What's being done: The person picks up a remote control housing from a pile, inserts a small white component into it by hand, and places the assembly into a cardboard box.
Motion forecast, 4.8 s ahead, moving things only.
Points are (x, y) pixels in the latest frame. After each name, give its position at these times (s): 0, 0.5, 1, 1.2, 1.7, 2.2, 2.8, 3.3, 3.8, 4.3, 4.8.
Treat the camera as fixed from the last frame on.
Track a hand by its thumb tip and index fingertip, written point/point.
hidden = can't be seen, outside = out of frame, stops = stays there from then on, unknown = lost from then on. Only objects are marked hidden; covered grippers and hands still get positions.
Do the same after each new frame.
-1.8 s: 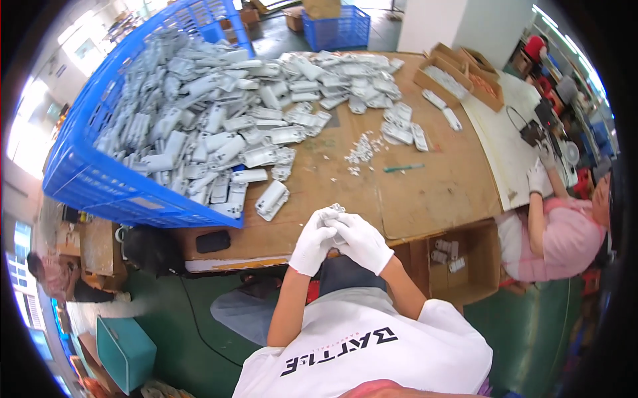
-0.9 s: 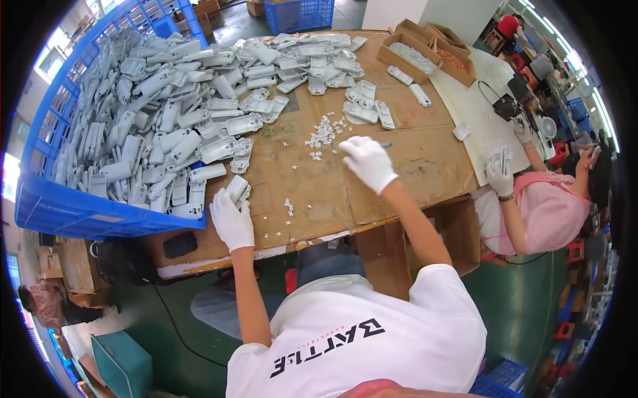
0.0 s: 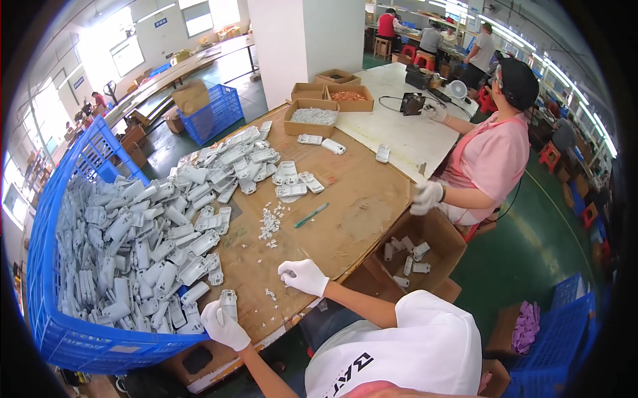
white remote control housing: (228, 303) (253, 292) (265, 291) (267, 292) (266, 290) (278, 294) (280, 300) (266, 325) (269, 343) (278, 344) (271, 341)
left hand: (221, 307)/(218, 303) (244, 298)/(241, 295) (256, 295)/(245, 275) (258, 292)/(252, 278) (254, 294)/(245, 280) (274, 302)/(265, 289) (272, 310)/(260, 297) (273, 324)/(261, 316) (279, 340)/(269, 336) (285, 340)/(278, 333) (282, 335)/(273, 331)
right hand: (284, 275)/(282, 273) (283, 279)/(279, 277) (276, 278)/(274, 277) (277, 276)/(275, 274) (276, 281)/(274, 278) (277, 294)/(276, 289) (279, 296)/(280, 295) (270, 320)/(270, 318) (274, 339)/(264, 331) (284, 336)/(274, 332) (278, 329)/(267, 322)

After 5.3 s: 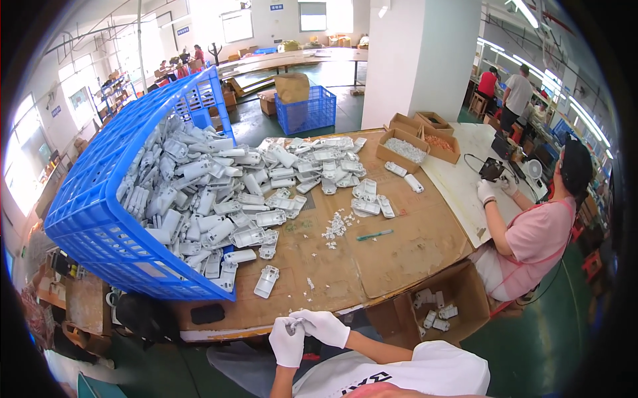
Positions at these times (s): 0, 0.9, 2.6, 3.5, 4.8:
white remote control housing: (293, 324) (305, 319) (337, 280) (445, 195) hidden
white remote control housing: (266, 282) (266, 282) (266, 282) (266, 278) (305, 270)
left hand: (300, 323)/(293, 325) (308, 320)/(299, 311) (337, 287)/(330, 277) (271, 291)/(263, 283) (306, 278)/(301, 264)
right hand: (302, 325)/(293, 315) (309, 315)/(303, 309) (340, 305)/(340, 294) (379, 224)/(379, 218) (309, 276)/(306, 272)

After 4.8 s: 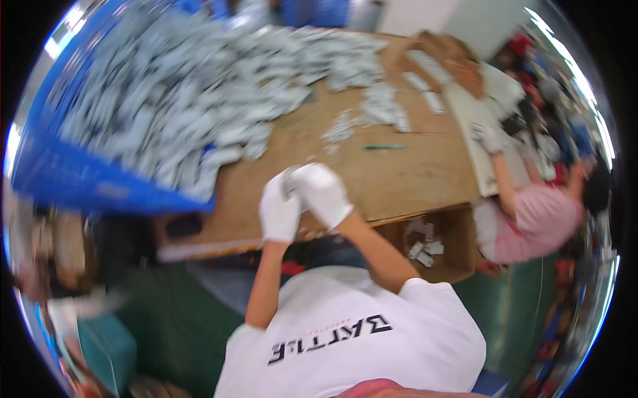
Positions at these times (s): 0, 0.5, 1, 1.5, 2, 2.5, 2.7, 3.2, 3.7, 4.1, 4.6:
white remote control housing: (289, 183) (270, 171) (278, 178) (298, 180) (320, 191) (324, 201) (322, 201) (317, 203) (317, 202) (323, 204) (318, 202)
left hand: (290, 192)/(285, 175) (262, 168)/(259, 156) (268, 180)/(266, 163) (292, 181)/(291, 169) (311, 184)/(311, 172) (311, 193)/(314, 182) (311, 195)/(313, 183) (308, 193)/(310, 184) (303, 192)/(304, 185) (307, 197)/(308, 187) (313, 200)/(308, 186)
right hand: (293, 191)/(290, 186) (306, 150)/(307, 149) (305, 160)/(306, 157) (303, 175)/(304, 172) (318, 178)/(321, 174) (319, 190)/(316, 181) (315, 192)/(313, 182) (315, 193)/(306, 173) (312, 195)/(306, 184) (315, 198)/(310, 186) (310, 194)/(306, 183)

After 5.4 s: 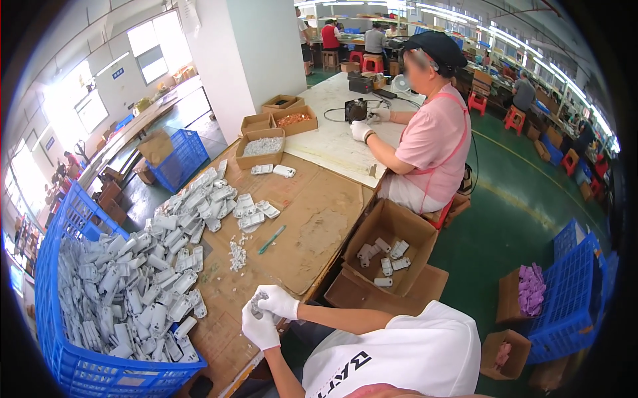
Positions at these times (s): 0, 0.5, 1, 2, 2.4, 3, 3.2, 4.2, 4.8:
white remote control housing: (261, 305) (251, 286) (320, 170) (332, 147) hidden hidden hidden hidden hidden
white remote control housing: (199, 309) (199, 309) (199, 309) (213, 317) (210, 321) (222, 321) (237, 317) (254, 310) (266, 317)
left hand: (263, 306)/(254, 301) (258, 295)/(251, 285) (219, 327)/(200, 317) (220, 326)/(211, 323) (196, 325)/(189, 318) (204, 316)/(205, 310) (233, 312)/(227, 304) (252, 307)/(245, 305) (263, 311)/(256, 307)
right hand: (260, 303)/(256, 301) (268, 308)/(265, 299) (319, 185)/(320, 177) (246, 256)/(248, 255) (249, 263)/(249, 261) (254, 265)/(255, 264) (245, 278)/(244, 274) (249, 305)/(244, 301) (260, 309)/(257, 307)

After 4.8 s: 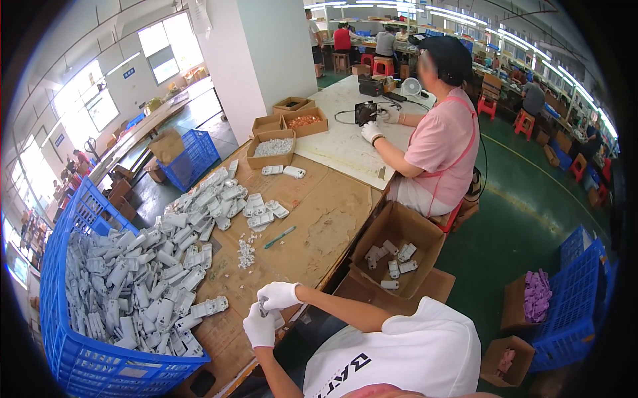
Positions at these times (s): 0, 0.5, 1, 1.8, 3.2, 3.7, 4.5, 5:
white remote control housing: (271, 314) (266, 310) (271, 314) (262, 307) (255, 299) (259, 261) (323, 175) hidden
white remote control housing: (215, 304) (215, 304) (215, 304) (215, 304) (215, 304) (215, 304) (223, 309) (225, 319)
white remote control housing: (201, 310) (201, 310) (201, 310) (201, 310) (201, 310) (201, 310) (201, 310) (212, 328)
left hand: (269, 308)/(262, 304) (265, 306)/(258, 302) (270, 311)/(263, 307) (257, 308)/(254, 303) (261, 309)/(254, 299) (260, 297)/(248, 284) (234, 322)/(228, 318) (232, 329)/(229, 328)
right hand: (266, 307)/(263, 304) (260, 303)/(253, 300) (265, 307)/(260, 305) (260, 305)/(251, 301) (264, 305)/(257, 294) (281, 285)/(279, 278) (258, 253)/(259, 249) (260, 255)/(260, 255)

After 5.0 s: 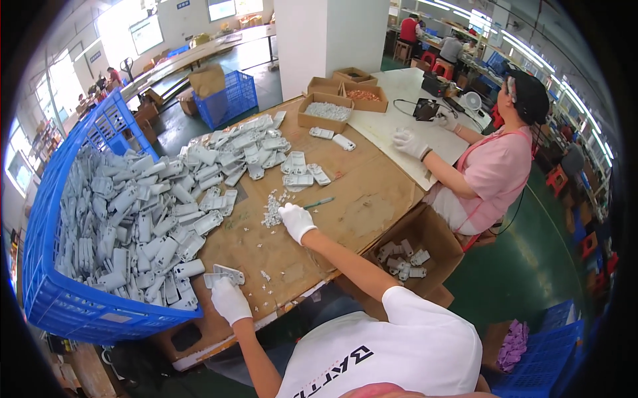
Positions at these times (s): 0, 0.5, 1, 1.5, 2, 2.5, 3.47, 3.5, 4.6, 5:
white remote control housing: (228, 274) (231, 278) (230, 275) (220, 284) (253, 276) (270, 273) (275, 278) (275, 278) (282, 293) (282, 293)
left hand: (234, 285)/(231, 284) (230, 281)/(225, 268) (223, 276)/(222, 275) (207, 278)/(208, 272) (251, 271)/(242, 259) (270, 273)/(257, 256) (278, 279)/(268, 267) (278, 279)/(268, 267) (280, 293)/(278, 281) (279, 299)/(278, 285)
right hand: (285, 216)/(285, 216) (276, 219)/(281, 216) (279, 217)/(279, 216) (282, 219)/(283, 219) (277, 226)/(279, 223) (274, 271)/(272, 267) (278, 275)/(274, 266) (277, 275)/(274, 266) (285, 289)/(287, 290) (284, 295)/(286, 298)

